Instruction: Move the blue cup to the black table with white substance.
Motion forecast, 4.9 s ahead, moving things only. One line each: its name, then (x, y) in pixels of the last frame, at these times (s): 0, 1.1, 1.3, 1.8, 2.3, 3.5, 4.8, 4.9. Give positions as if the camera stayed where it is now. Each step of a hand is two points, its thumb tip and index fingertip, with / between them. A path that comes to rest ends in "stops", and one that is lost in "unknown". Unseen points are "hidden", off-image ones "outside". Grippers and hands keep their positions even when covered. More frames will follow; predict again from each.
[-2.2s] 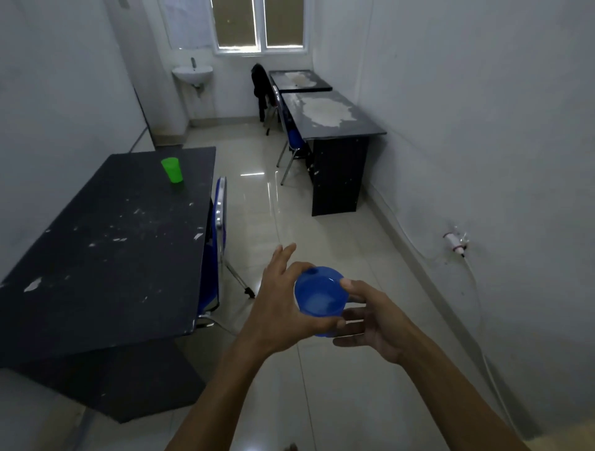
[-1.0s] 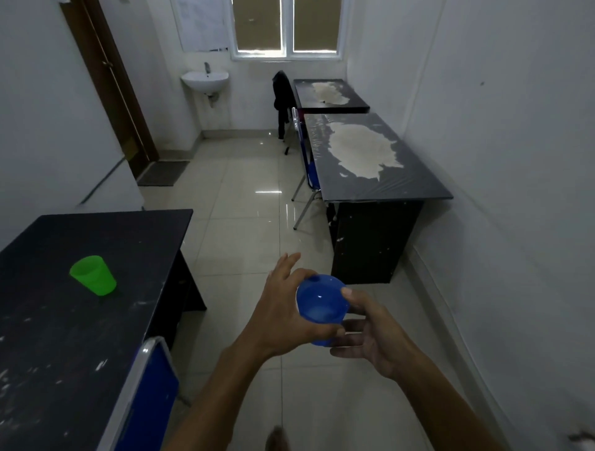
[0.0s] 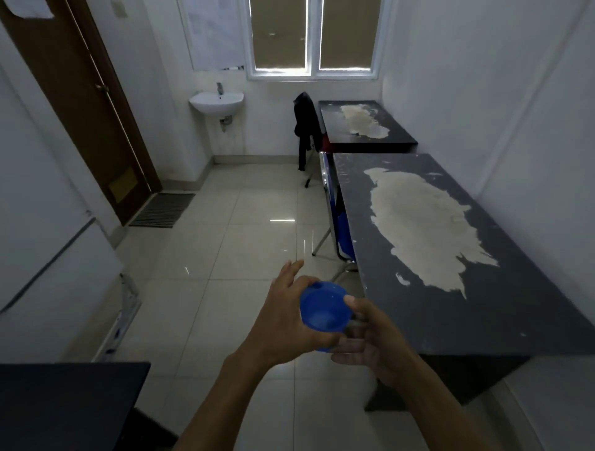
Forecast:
blue plastic cup: (325, 310) (331, 163) (348, 160) (391, 171) (402, 189) (402, 207) hidden hidden
left hand: (345, 340)/(326, 280) (333, 168)/(336, 152) (348, 161)/(354, 151) (388, 171)/(401, 164) (398, 190)/(412, 187) (395, 212)/(411, 206) (454, 292)/(497, 296) (458, 309)/(508, 330)
right hand: (344, 305)/(332, 309) (339, 156)/(337, 171) (357, 155)/(353, 168) (400, 171)/(394, 179) (410, 188)/(405, 197) (418, 205)/(412, 211) (446, 307)/(471, 340) (446, 340)/(475, 387)

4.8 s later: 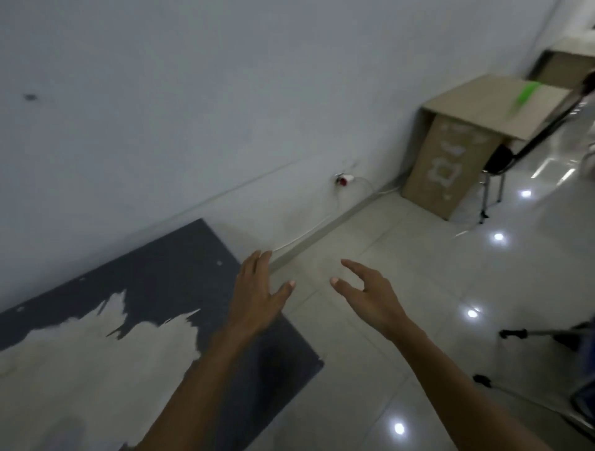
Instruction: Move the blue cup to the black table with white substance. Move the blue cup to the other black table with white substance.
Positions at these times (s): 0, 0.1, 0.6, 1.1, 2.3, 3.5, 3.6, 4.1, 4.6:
left hand: (294, 280)/(269, 251) (334, 264)/(306, 239) (464, 182)/(445, 168) (536, 131)/(528, 121) outside outside outside outside outside
right hand: (334, 275)/(342, 255) (370, 265)/(380, 245) (501, 196)/(518, 184) (578, 135)/outside outside outside outside outside outside

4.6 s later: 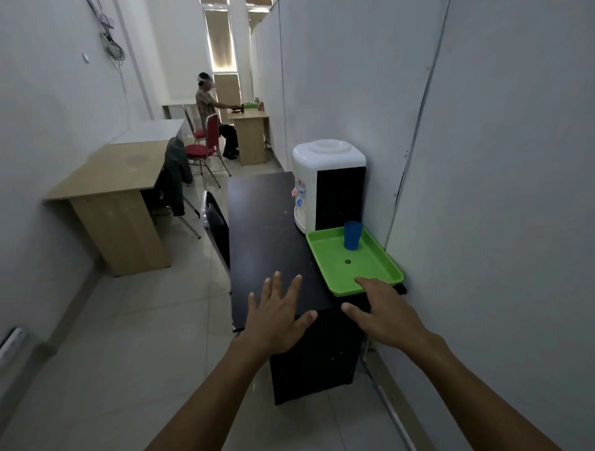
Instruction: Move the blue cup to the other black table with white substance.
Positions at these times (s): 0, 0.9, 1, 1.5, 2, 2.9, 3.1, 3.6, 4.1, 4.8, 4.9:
blue plastic cup: (352, 235) (352, 235) (352, 235) (352, 235) (352, 234) (357, 216) (359, 216) (381, 234) (444, 318) hidden hidden
left hand: (315, 309)/(297, 271) (328, 222)/(320, 210) (332, 222)/(324, 211) (337, 230)/(329, 222) (334, 227)/(326, 222) (347, 197)/(351, 222) (349, 198)/(355, 224) (372, 209)/(382, 234) (445, 281)/(450, 308) unknown
right hand: (344, 302)/(358, 273) (351, 222)/(363, 220) (353, 223)/(363, 220) (345, 232)/(361, 219) (345, 235)/(357, 226) (347, 214)/(361, 206) (346, 211)/(363, 201) (357, 229)/(389, 222) (406, 294)/(462, 307) unknown

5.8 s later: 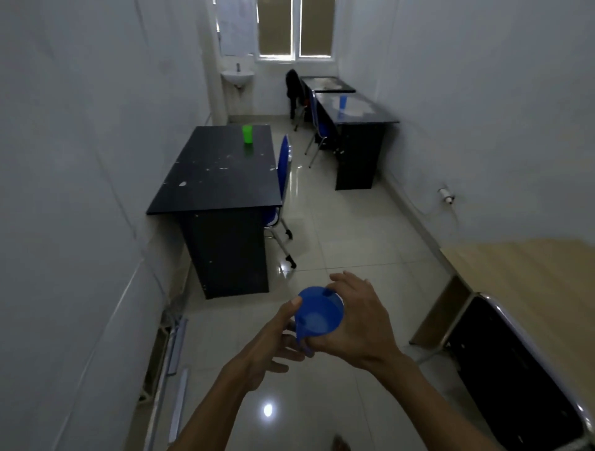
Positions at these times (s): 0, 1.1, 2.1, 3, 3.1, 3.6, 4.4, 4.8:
blue plastic cup: (318, 314) (359, 149) (357, 111) (325, 88) (323, 86) (309, 80) (291, 71) (289, 66)
left hand: (301, 298)/(310, 326) (353, 136)/(354, 164) (353, 104)/(354, 122) (321, 83)/(323, 96) (320, 81)/(320, 94) (306, 76)/(308, 88) (288, 67)/(290, 77) (286, 62)/(289, 72)
right hand: (302, 339)/(322, 293) (353, 153)/(360, 144) (356, 109)/(356, 106) (323, 89)/(325, 86) (320, 87)/(322, 83) (308, 80)/(309, 79) (289, 72)/(292, 69) (287, 67)/(290, 65)

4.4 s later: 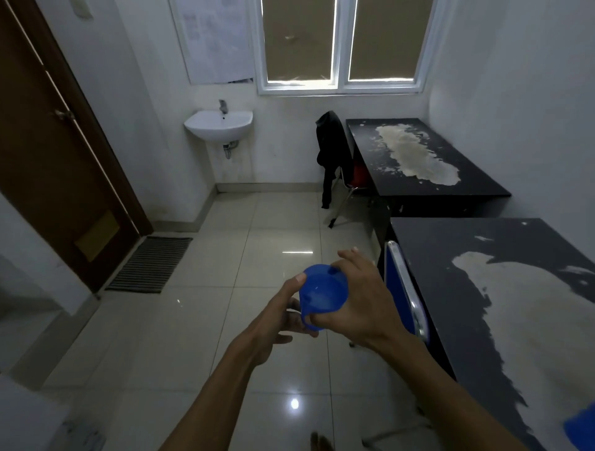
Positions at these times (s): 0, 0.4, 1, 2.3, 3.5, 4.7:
blue plastic cup: (323, 292) (319, 198) (318, 135) (384, 101) (416, 126) (414, 148)
left hand: (304, 277)/(314, 309) (306, 185)/(315, 216) (309, 125)/(315, 151) (381, 94)/(384, 108) (419, 120)/(416, 131) (418, 141)/(412, 152)
right hand: (307, 316)/(326, 267) (309, 208)/(322, 185) (308, 136)/(322, 127) (376, 103)/(389, 95) (409, 119)/(424, 128) (407, 144)/(421, 150)

